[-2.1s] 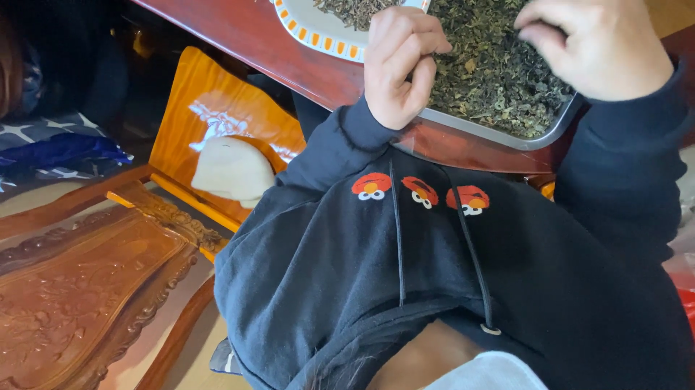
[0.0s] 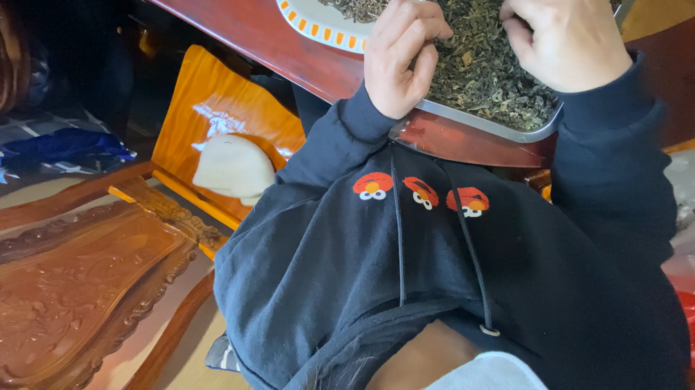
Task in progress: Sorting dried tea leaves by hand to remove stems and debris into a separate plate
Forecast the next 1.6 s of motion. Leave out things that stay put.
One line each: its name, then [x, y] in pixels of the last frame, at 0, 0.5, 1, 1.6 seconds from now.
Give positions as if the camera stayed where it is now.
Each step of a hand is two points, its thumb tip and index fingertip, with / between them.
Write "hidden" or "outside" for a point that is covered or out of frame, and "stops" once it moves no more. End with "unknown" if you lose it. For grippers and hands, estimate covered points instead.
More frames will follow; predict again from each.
left hand: [418, 33]/[444, 37] [440, 31]/[457, 31] [505, 19]/outside [499, 7]/[502, 5]

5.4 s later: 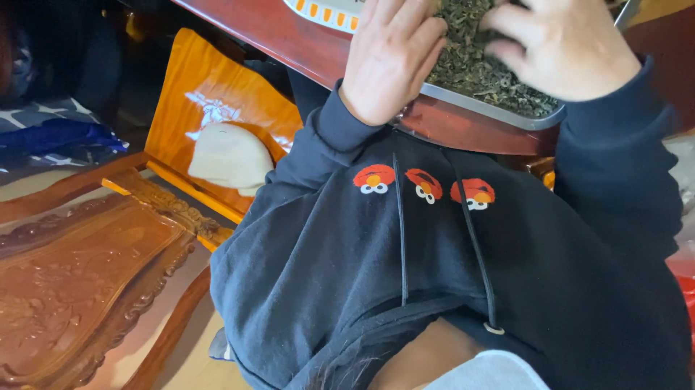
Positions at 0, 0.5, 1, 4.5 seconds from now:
left hand: [446, 32]/[437, 29] [447, 47]/[436, 39] [442, 46]/[433, 51] [455, 65]/[442, 48]

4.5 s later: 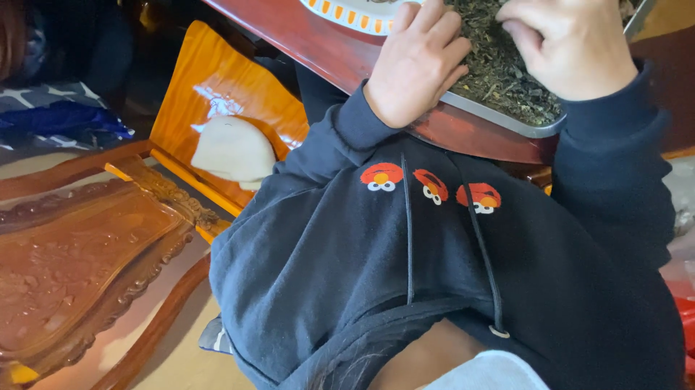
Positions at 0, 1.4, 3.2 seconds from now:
left hand: [470, 66]/[458, 48] [521, 12]/[528, 1] [460, 42]/[455, 55]

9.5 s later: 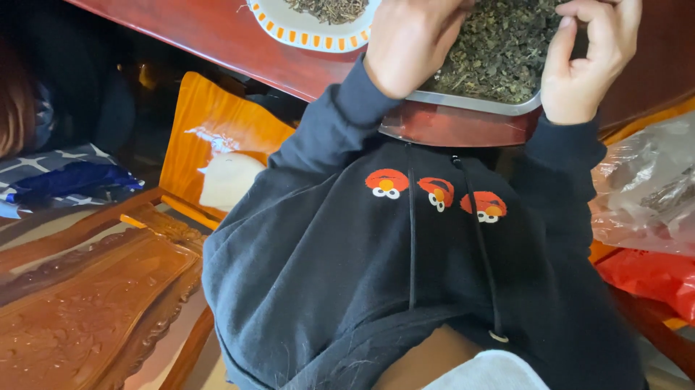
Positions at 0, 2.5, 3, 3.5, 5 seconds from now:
right hand: [575, 23]/[562, 19] [449, 57]/[444, 17] [519, 6]/[510, 4] [489, 18]/[481, 24] [487, 32]/[494, 37]

